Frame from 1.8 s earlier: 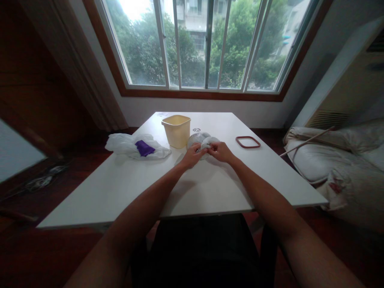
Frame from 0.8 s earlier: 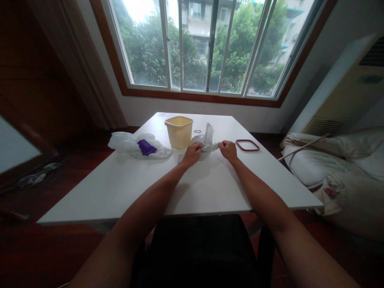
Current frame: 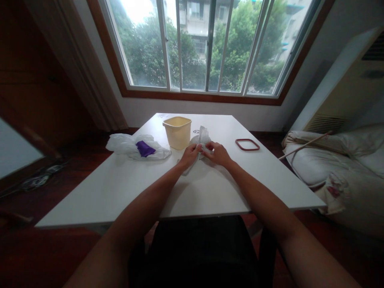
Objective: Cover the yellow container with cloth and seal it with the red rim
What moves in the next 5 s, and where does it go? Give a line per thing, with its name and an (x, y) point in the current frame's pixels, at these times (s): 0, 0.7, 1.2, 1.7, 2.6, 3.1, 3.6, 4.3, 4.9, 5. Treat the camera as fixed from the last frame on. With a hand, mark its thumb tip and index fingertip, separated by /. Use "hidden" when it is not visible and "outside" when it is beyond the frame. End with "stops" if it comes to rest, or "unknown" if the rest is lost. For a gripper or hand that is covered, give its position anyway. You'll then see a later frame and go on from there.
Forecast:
knotted white plastic bag: (202, 142) (206, 148) (203, 145) (204, 144) (207, 144) (205, 157) (206, 156) (207, 150) stops
left hand: (201, 144)/(202, 151) (202, 146)/(202, 148) (201, 145)/(201, 148) (203, 152)/(203, 149) (196, 145)/(198, 144) (203, 149)/(206, 148) (203, 157)/(204, 155) (207, 156)/(211, 144) (198, 150)/(202, 149) (198, 150)/(201, 150)
right hand: (203, 152)/(206, 149) (224, 143)/(223, 141) (202, 157)/(205, 149) (212, 148)/(211, 147) (218, 144)/(219, 135) (208, 148)/(208, 145) (203, 159)/(205, 155) (210, 153)/(207, 149) (206, 152)/(204, 146) (205, 153)/(203, 141)

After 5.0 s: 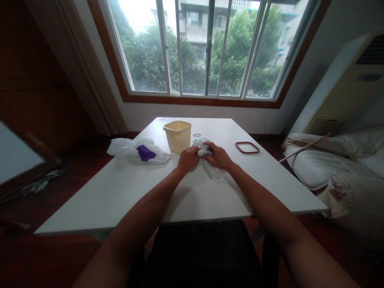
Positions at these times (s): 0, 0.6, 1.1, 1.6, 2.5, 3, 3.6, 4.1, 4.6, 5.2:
knotted white plastic bag: (206, 153) (216, 155) (247, 149) stops
yellow plastic container: (178, 137) (178, 137) (179, 136) (182, 136) (204, 143) (206, 140) stops
purple cloth: (145, 153) (145, 153) (145, 153) (145, 153) (145, 153) (145, 153) (150, 149) (157, 153) (199, 154) (213, 170)
loose white plastic bag: (134, 151) (134, 151) (134, 151) (134, 151) (134, 151) (134, 151) (142, 150) (146, 151) stops
left hand: (198, 154)/(201, 153) (206, 155)/(208, 147) (182, 140)/(173, 127) (182, 139)/(179, 134) (199, 150)/(190, 135) (184, 152)/(180, 146) (170, 153)/(164, 155) (161, 156)/(160, 154) (204, 151)/(206, 152) (210, 166)/(210, 154)
right hand: (205, 157)/(203, 145) (217, 149)/(215, 148) (249, 144)/(248, 140) (226, 141)/(231, 138) (212, 149)/(216, 145) (213, 152)/(214, 154) (209, 159)/(208, 154) (210, 159)/(208, 156) (206, 162)/(205, 154) (207, 157)/(208, 161)

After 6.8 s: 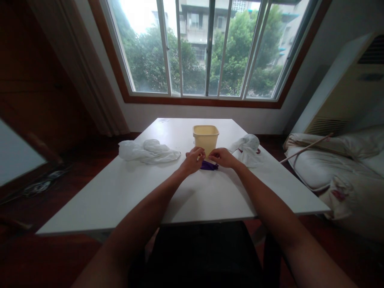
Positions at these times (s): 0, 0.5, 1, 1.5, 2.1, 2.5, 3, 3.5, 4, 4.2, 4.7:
purple cloth: (208, 166) (209, 168) (203, 159) (206, 161) (207, 163) (209, 161) (208, 165) (205, 164) (208, 161) (207, 157) (201, 157)
left hand: (204, 156)/(205, 157) (209, 165)/(206, 164) (208, 160)/(207, 159) (205, 156)/(205, 161) (206, 157)/(204, 163) (207, 156)/(203, 164) (208, 161)/(205, 162) (206, 156)/(203, 161) (201, 158)/(205, 157) (202, 158)/(204, 157) (199, 146)/(199, 153)
right hand: (210, 158)/(209, 159) (213, 168)/(212, 168) (206, 158)/(210, 159) (207, 159)/(210, 159) (214, 157)/(212, 156) (216, 153)/(211, 153) (210, 156)/(208, 156) (206, 164)/(208, 161) (212, 155)/(209, 156) (210, 149)/(212, 156) (206, 156)/(208, 158)

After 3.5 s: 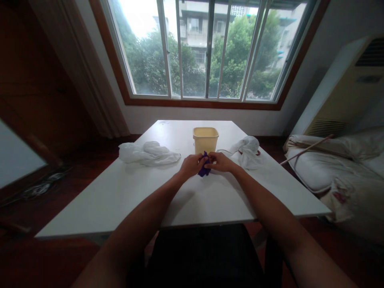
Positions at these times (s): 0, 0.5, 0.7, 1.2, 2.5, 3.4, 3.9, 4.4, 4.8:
yellow plastic container: (206, 142) (206, 142) (206, 142) (206, 142) (206, 142) (205, 140) (200, 146) (199, 146) (207, 153)
purple cloth: (205, 166) (208, 162) (207, 159) (201, 158) (205, 155) (205, 153) (210, 164) (215, 157) (225, 156)
left hand: (206, 158)/(203, 162) (201, 160)/(205, 158) (202, 160)/(204, 159) (199, 148)/(199, 154) (199, 151)/(199, 145) (195, 150)/(197, 150) (202, 159)/(184, 136) (197, 160)/(188, 136) (202, 163)/(198, 140)
right hand: (206, 166)/(208, 163) (212, 157)/(209, 158) (210, 151)/(212, 157) (207, 158)/(208, 160) (209, 154)/(209, 148) (212, 147)/(212, 147) (212, 153)/(213, 154) (219, 148)/(219, 152) (225, 144)/(228, 150)

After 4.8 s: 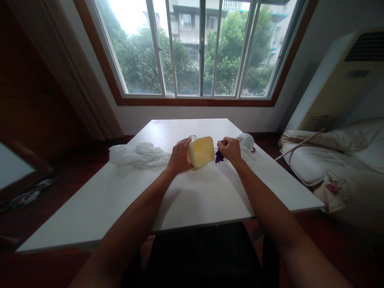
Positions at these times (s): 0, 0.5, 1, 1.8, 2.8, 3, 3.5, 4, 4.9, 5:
yellow plastic container: (200, 153) (203, 153) (208, 158) (206, 160) (201, 153) (205, 154) (203, 152) (208, 152) stops
purple cloth: (220, 154) (203, 160) (203, 158) (200, 160) (195, 165) (197, 158) (199, 163) (199, 155) (201, 148) (203, 147)
left hand: (197, 163)/(192, 139) (199, 163)/(196, 141) (200, 164)/(202, 146) (199, 164)/(201, 147) (198, 165)/(192, 142) (202, 166)/(196, 143) (200, 164)/(195, 143) (203, 166)/(197, 142) stops
right hand: (219, 142)/(223, 148) (203, 162)/(201, 165) (198, 164)/(196, 166) (199, 167)/(201, 165) (197, 166)/(191, 166) (196, 161)/(189, 152) (197, 157)/(200, 165) (197, 152)/(196, 159) (203, 144)/(193, 146) (206, 140)/(196, 145)

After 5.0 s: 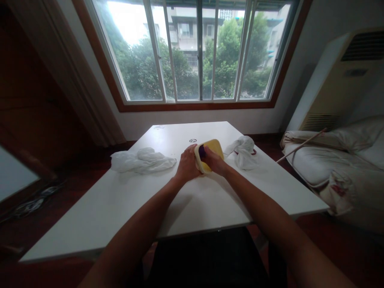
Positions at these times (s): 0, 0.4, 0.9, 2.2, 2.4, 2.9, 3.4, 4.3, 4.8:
yellow plastic container: (208, 155) (207, 160) (208, 158) (203, 156) (203, 155) (202, 157) (207, 161) (196, 150) (193, 149)
purple cloth: (202, 152) (207, 151) (204, 156) (205, 158) (218, 143) (209, 147) (210, 152) (230, 155) (234, 154)
left hand: (206, 169)/(198, 146) (207, 169)/(200, 147) (206, 169)/(199, 146) (203, 167)/(195, 144) (202, 168)/(193, 144) (201, 167)/(195, 144) (203, 170)/(204, 148) (196, 164)/(183, 141) (198, 160)/(181, 143)
right hand: (205, 145)/(195, 149) (218, 136)/(201, 143) (209, 142)/(194, 152) (204, 154)/(204, 154) (224, 136)/(222, 136) (207, 154)/(203, 151) (205, 165)/(205, 163) (232, 150)/(227, 150) (210, 163)/(210, 153)

